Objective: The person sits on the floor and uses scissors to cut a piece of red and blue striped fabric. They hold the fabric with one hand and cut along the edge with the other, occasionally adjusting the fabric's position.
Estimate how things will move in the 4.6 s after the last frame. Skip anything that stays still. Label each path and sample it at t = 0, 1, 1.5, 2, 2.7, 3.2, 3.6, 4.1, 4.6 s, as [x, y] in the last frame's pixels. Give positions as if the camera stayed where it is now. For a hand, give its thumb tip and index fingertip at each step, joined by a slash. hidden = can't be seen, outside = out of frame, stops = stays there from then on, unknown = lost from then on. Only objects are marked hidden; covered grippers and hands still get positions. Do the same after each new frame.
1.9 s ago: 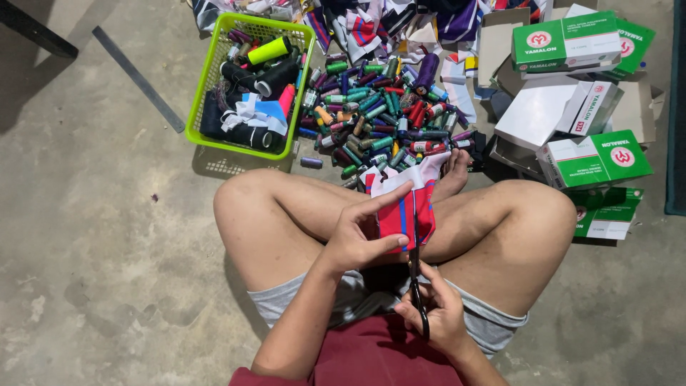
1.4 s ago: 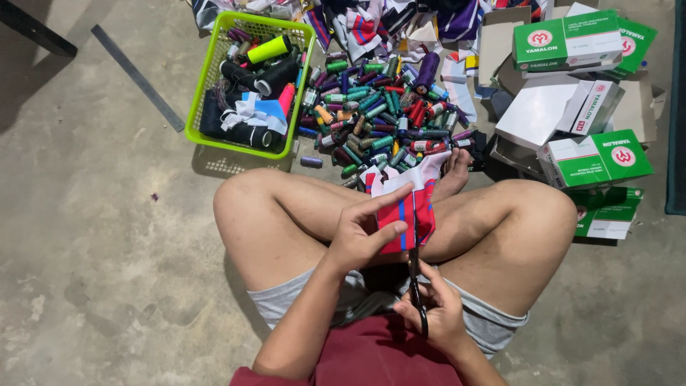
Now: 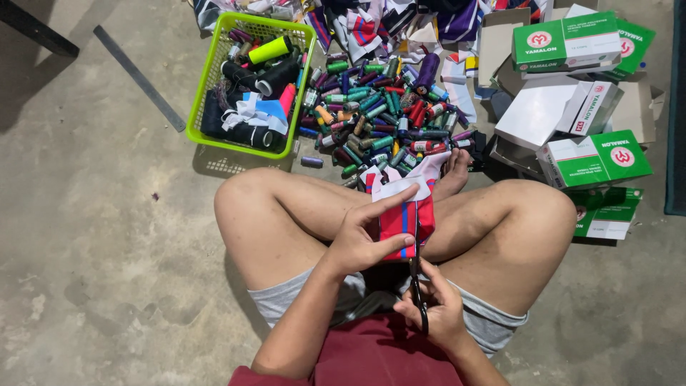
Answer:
black scissors: [416, 270] [418, 274] [417, 271] [411, 269] [414, 270] [412, 268] [403, 266] [403, 265] [408, 239]
left hand: [415, 240]/[414, 189] [414, 245]/[416, 194] [413, 243]/[414, 191] [395, 211]/[396, 186] [392, 217]/[390, 179] [393, 226]/[387, 173] [392, 234]/[382, 174] [389, 239]/[389, 178] [378, 203]/[376, 176]
right hand: [396, 308]/[416, 258] [398, 305]/[417, 254] [395, 301]/[416, 256] [398, 310]/[410, 259] [403, 304]/[409, 259] [398, 303]/[408, 254] [386, 297]/[401, 247] [385, 302]/[399, 250] [392, 264]/[415, 227]

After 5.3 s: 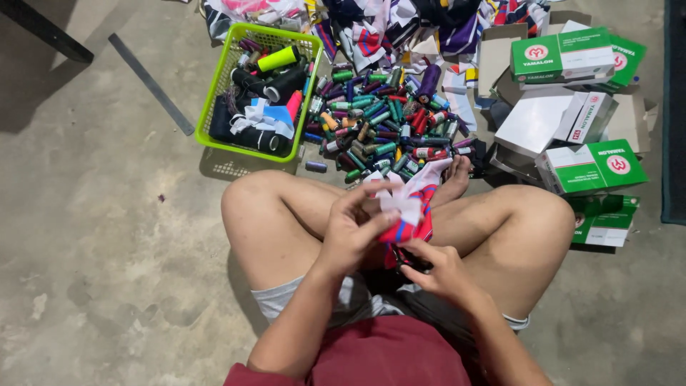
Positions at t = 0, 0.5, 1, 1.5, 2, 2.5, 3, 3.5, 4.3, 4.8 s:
black scissors: [402, 256] [362, 219] [362, 219] [362, 219] [362, 219] [362, 219] [362, 219] [362, 219] [397, 234] hidden
large red and blue striped fabric: [418, 209] [418, 209] [418, 209] [418, 209] [418, 209] [418, 209] [418, 209] [418, 209] [405, 216] [395, 203]
narrow red and white striped fabric strip: [397, 206] [417, 257] [383, 270] [396, 255] [392, 251] [362, 242] [377, 241] [389, 256] [442, 255] [420, 242]
left hand: [394, 216]/[395, 186] [415, 249]/[422, 251] [360, 201]/[374, 190] [401, 250]/[397, 259] [401, 234]/[406, 237] [407, 240]/[391, 261] [368, 212]/[370, 235] [403, 257]/[409, 254] [377, 235]/[394, 227] [380, 175]/[397, 139]
right hand: [400, 269]/[400, 246] [392, 291]/[393, 226] [416, 312]/[405, 266] [406, 256]/[403, 228] [413, 253]/[442, 210] [395, 256]/[388, 259] [385, 238]/[391, 227] [396, 251]/[410, 198] [457, 250]/[450, 247] [428, 234]/[427, 217]

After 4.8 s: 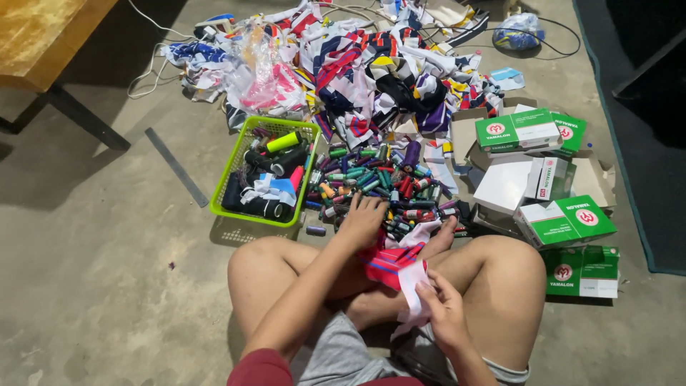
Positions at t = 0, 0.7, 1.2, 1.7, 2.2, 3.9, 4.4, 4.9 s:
large red and blue striped fabric: [390, 259] [387, 242] stops
narrow red and white striped fabric strip: [415, 295] [385, 270] [409, 311] [397, 298] [397, 265] [345, 77] stops
left hand: [374, 235]/[387, 202] [359, 234]/[368, 222] [388, 335]/[394, 319] [373, 330]/[387, 316] [376, 250]/[379, 245] [386, 242]/[376, 263] [395, 268]/[396, 265] [395, 271]/[391, 262]
right hand: [420, 286]/[419, 271] [388, 297]/[383, 293] [409, 333]/[408, 308] [416, 327]/[404, 317] [400, 269]/[399, 254] unknown

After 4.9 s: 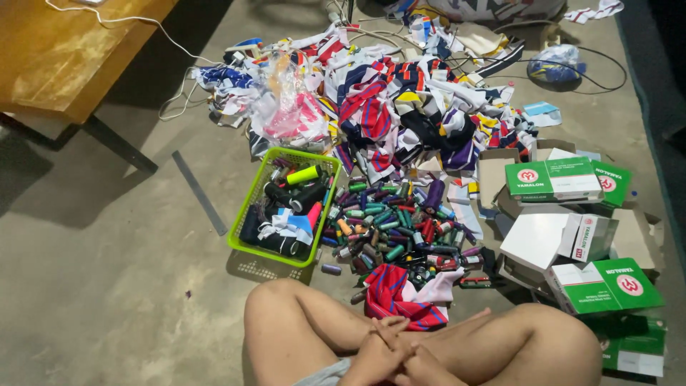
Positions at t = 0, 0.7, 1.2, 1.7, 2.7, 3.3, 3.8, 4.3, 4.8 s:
large red and blue striped fabric: [404, 297] [404, 297] [404, 297] [401, 300] [413, 300] [409, 296] [412, 281] [407, 327] [412, 333]
left hand: [410, 337]/[406, 322] [377, 304]/[379, 302] [380, 315]/[382, 309] [379, 288]/[370, 273] [386, 293]/[386, 298] [365, 266]/[361, 238] [376, 278]/[388, 260] [403, 335]/[387, 307] [390, 344]/[393, 353]

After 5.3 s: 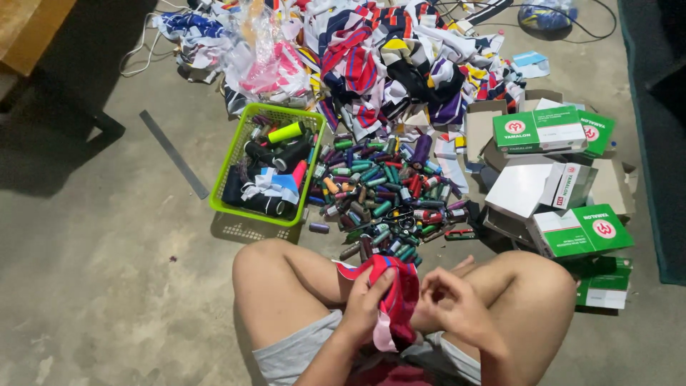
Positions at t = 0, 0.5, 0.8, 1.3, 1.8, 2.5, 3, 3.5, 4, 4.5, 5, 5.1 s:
large red and blue striped fabric: [390, 295] [379, 273] [390, 278] [399, 150] [366, 171] [360, 180] [364, 180] [362, 179] [362, 162] [361, 176] [357, 160] [356, 152]
left hand: [390, 270]/[401, 274] [382, 260]/[380, 258] [385, 267]/[389, 261] [381, 104]/[378, 117] [369, 204]/[366, 201] [379, 241]/[375, 238] [381, 247]/[376, 243] [385, 244]/[382, 234] [396, 207]/[395, 213] [360, 242]/[355, 230] [374, 201]/[366, 188] [382, 187]/[372, 173]
right hand: [416, 303]/[419, 290] [412, 281]/[406, 274] [406, 292]/[410, 265] [467, 121]/[466, 104] [423, 220]/[413, 207] [408, 245]/[406, 238] [422, 229]/[429, 226] [400, 239]/[404, 226] [397, 243]/[405, 235] [400, 238]/[405, 225] [402, 235]/[405, 215] [404, 231]/[405, 214]

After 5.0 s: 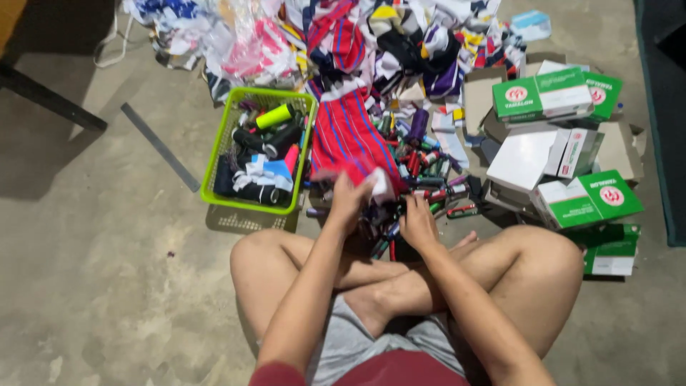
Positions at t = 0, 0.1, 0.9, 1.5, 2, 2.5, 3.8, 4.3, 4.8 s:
black scissors: [390, 217] [393, 213] [417, 269] [426, 257] [465, 157] [565, 78] [600, 69] [448, 230] [440, 226]
large red and blue striped fabric: [352, 142] [350, 133] [352, 143] [371, 192] [367, 172] [415, 90] [453, 89] [396, 165] [393, 193]
left hand: [372, 184]/[363, 170] [379, 169]/[368, 155] [364, 182]/[349, 168] [385, 271]/[382, 240] [349, 191]/[350, 180] [361, 145]/[347, 118] [380, 108]/[381, 66] [374, 264]/[381, 239] [374, 237]/[381, 232]
right hand: [403, 217]/[405, 196] [405, 212]/[405, 195] [416, 272]/[407, 250] [426, 239]/[402, 235] [433, 169]/[451, 158] [491, 107]/[531, 92] [541, 84]/[582, 61] [434, 232]/[443, 223] [425, 239]/[435, 224]

